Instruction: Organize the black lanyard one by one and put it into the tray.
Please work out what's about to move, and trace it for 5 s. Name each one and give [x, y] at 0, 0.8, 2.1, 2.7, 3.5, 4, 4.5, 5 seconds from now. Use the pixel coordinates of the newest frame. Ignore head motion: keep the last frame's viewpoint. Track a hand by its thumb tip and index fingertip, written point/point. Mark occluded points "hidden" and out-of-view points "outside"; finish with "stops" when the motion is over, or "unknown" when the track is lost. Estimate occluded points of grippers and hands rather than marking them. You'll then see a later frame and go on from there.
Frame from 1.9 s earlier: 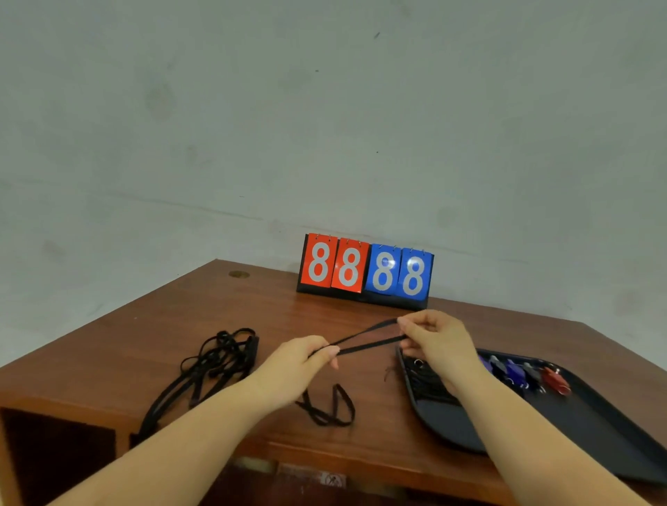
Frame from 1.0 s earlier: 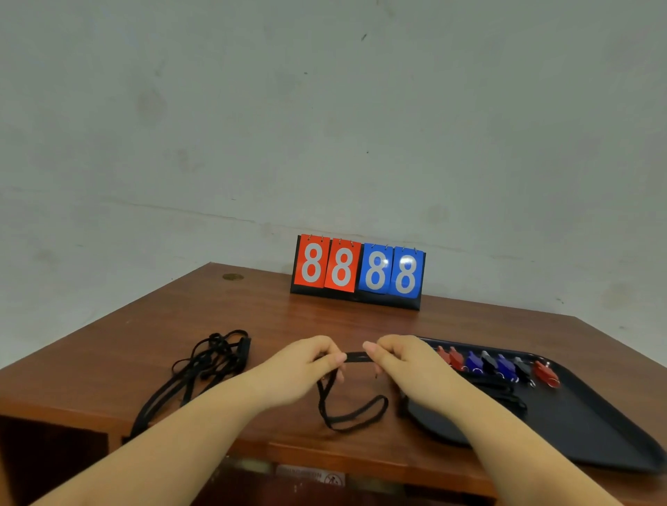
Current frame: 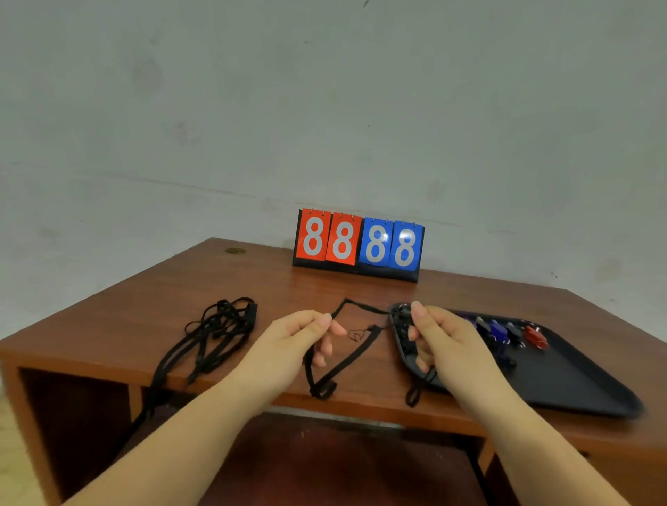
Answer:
black lanyard: [354, 349] outside outside outside [366, 478] outside [322, 476] [316, 485]
left hand: [325, 313]/[347, 335] [334, 495]/outside [317, 465]/[326, 449] [297, 425]/[317, 455] [276, 409]/[260, 458] [340, 470]/[331, 492] [288, 437]/[280, 426] [280, 444]/[274, 448]
right hand: [411, 301]/[407, 339] [381, 449]/[375, 477] [361, 466]/[347, 475] [345, 473]/outside [399, 445]/[401, 484] [341, 473]/outside [365, 470]/outside [408, 446]/[406, 461]

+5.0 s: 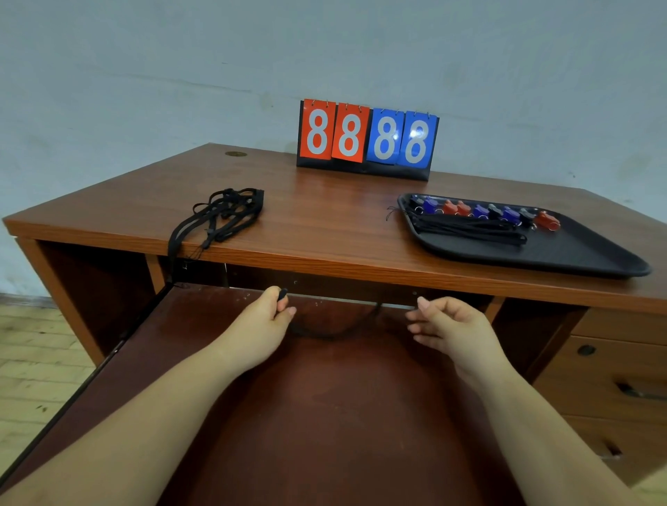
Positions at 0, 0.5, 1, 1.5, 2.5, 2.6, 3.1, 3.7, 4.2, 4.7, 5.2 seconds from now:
black lanyard: [331, 334] [333, 340] [338, 317] [348, 317] [350, 387] [349, 387] [348, 393] [364, 399] [347, 306] [371, 286] [484, 198]
left hand: [296, 301]/[291, 307] [338, 311]/[321, 319] [289, 293]/[286, 300] [299, 313]/[290, 319] [345, 312]/[355, 302] [348, 317]/[355, 302] [352, 321]/[360, 308] [345, 315]/[349, 316] [289, 281]/[294, 277] [300, 288]/[302, 283] [390, 213]/[391, 210]
right hand: [417, 300]/[414, 312] [328, 344]/[321, 353] [403, 306]/[401, 333] [416, 293]/[405, 294] [370, 318]/[366, 308] [369, 321]/[361, 309] [359, 331]/[352, 323] [347, 341]/[343, 318] [396, 319]/[389, 315] [436, 286]/[423, 278] [535, 226]/[527, 216]

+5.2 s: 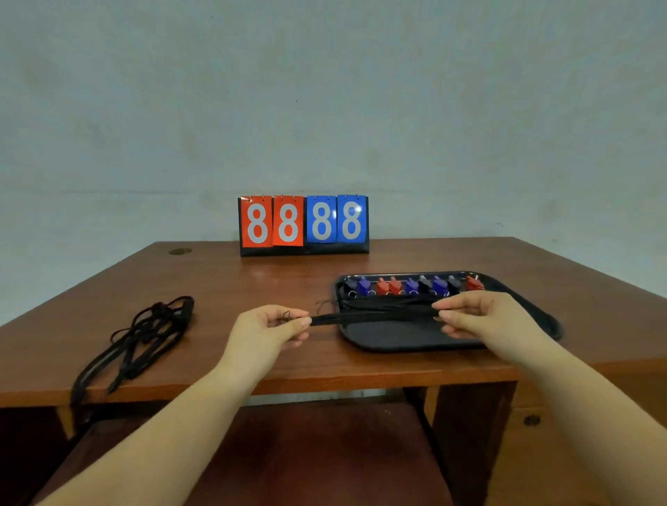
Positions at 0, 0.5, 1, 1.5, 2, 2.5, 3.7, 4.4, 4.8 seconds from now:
black lanyard: [370, 315] [403, 320] [393, 317] [396, 323] stops
black lanyard: hidden hidden hidden hidden [172, 321] [232, 310] [311, 311] [296, 305] [293, 342]
left hand: [306, 320]/[308, 317] [355, 311]/[350, 317] [343, 310]/[335, 305] [195, 325]/[193, 320] [171, 330]/[170, 315] [181, 319]/[190, 317] [283, 309]/[284, 328] [266, 288]/[268, 307] [258, 316]/[261, 320]
right hand: [441, 315]/[433, 306] [450, 322]/[453, 320] [446, 317]/[457, 308] [276, 324]/[286, 316] [176, 331]/[183, 307] [251, 296]/[256, 303] [351, 261]/[344, 275] [285, 282]/[292, 306] [296, 313]/[301, 346]

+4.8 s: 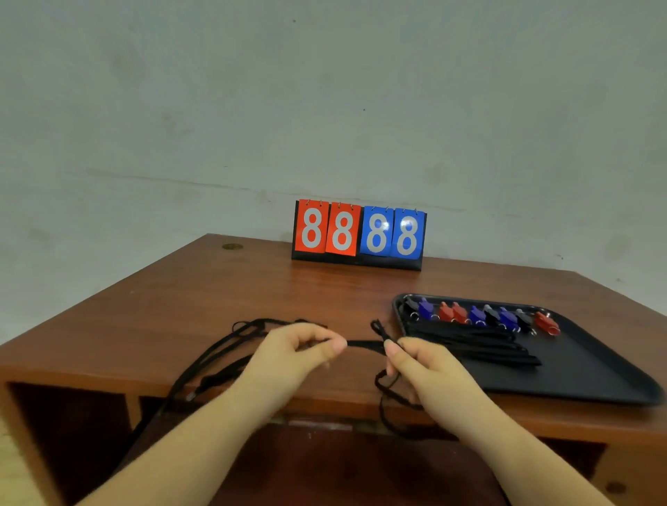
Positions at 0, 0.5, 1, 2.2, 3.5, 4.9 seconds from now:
black lanyard: [380, 370] outside outside outside [338, 483] outside
left hand: [344, 337]/[348, 341] [341, 469]/[345, 440] [344, 480]/[344, 439] [311, 438]/[320, 464] [303, 440]/[312, 455] [349, 475]/[347, 474]
right hand: [384, 339]/[389, 376] [375, 454]/[361, 471] [351, 484]/outside outside [373, 483]/outside [366, 479]/[363, 466]

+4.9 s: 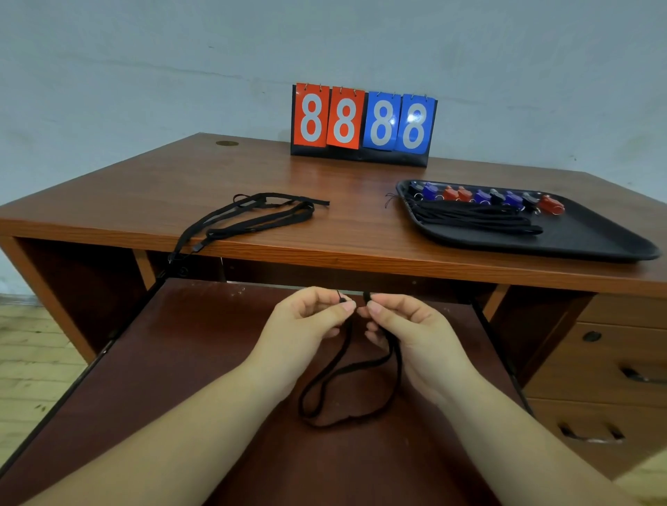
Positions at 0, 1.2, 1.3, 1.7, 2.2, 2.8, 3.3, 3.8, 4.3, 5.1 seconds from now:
black lanyard: [352, 370] [362, 320] [351, 308] [341, 294] [355, 274] [475, 202] [485, 221] [477, 217] [487, 224] [487, 224]
black lanyard: hidden hidden hidden hidden hidden hidden hidden hidden [289, 206] [300, 183]
left hand: [352, 304]/[351, 302] [321, 285]/[326, 282] [306, 278]/[311, 276] [280, 267]/[282, 265] [283, 260]/[287, 256] [399, 201]/[402, 197] [430, 214]/[424, 215] [417, 207]/[401, 195] [295, 205]/[287, 194] [275, 189]/[278, 201]
right hand: [368, 309]/[365, 298] [364, 321]/[359, 311] [375, 319]/[368, 309] [398, 310]/[397, 301] [425, 287]/[426, 277] [544, 206]/[546, 195] [536, 230]/[538, 225] [526, 226]/[528, 214] [362, 210]/[363, 200] [330, 166]/[337, 185]

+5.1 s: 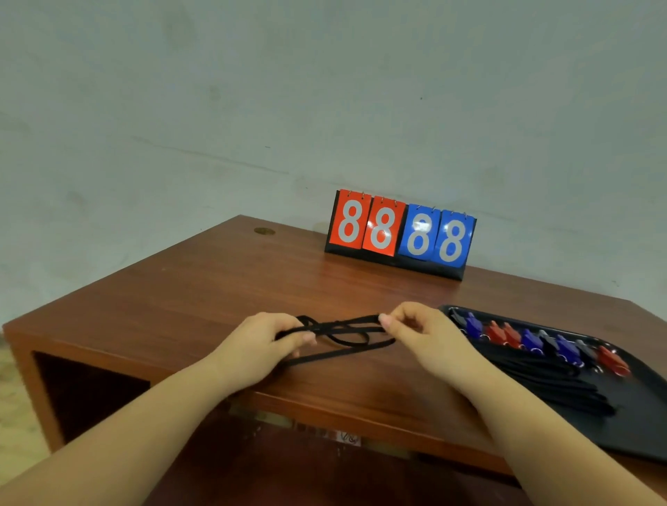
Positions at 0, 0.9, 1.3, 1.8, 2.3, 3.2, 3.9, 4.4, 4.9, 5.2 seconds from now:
black lanyard: [344, 328] [468, 409] outside outside outside outside outside outside outside outside
left hand: [316, 331]/[318, 346] [432, 427]/[434, 463] outside outside outside outside outside outside [305, 470]/[303, 476] outside
right hand: [378, 315]/[383, 333] [490, 360]/[472, 349] outside outside outside outside/[431, 479] outside outside outside outside

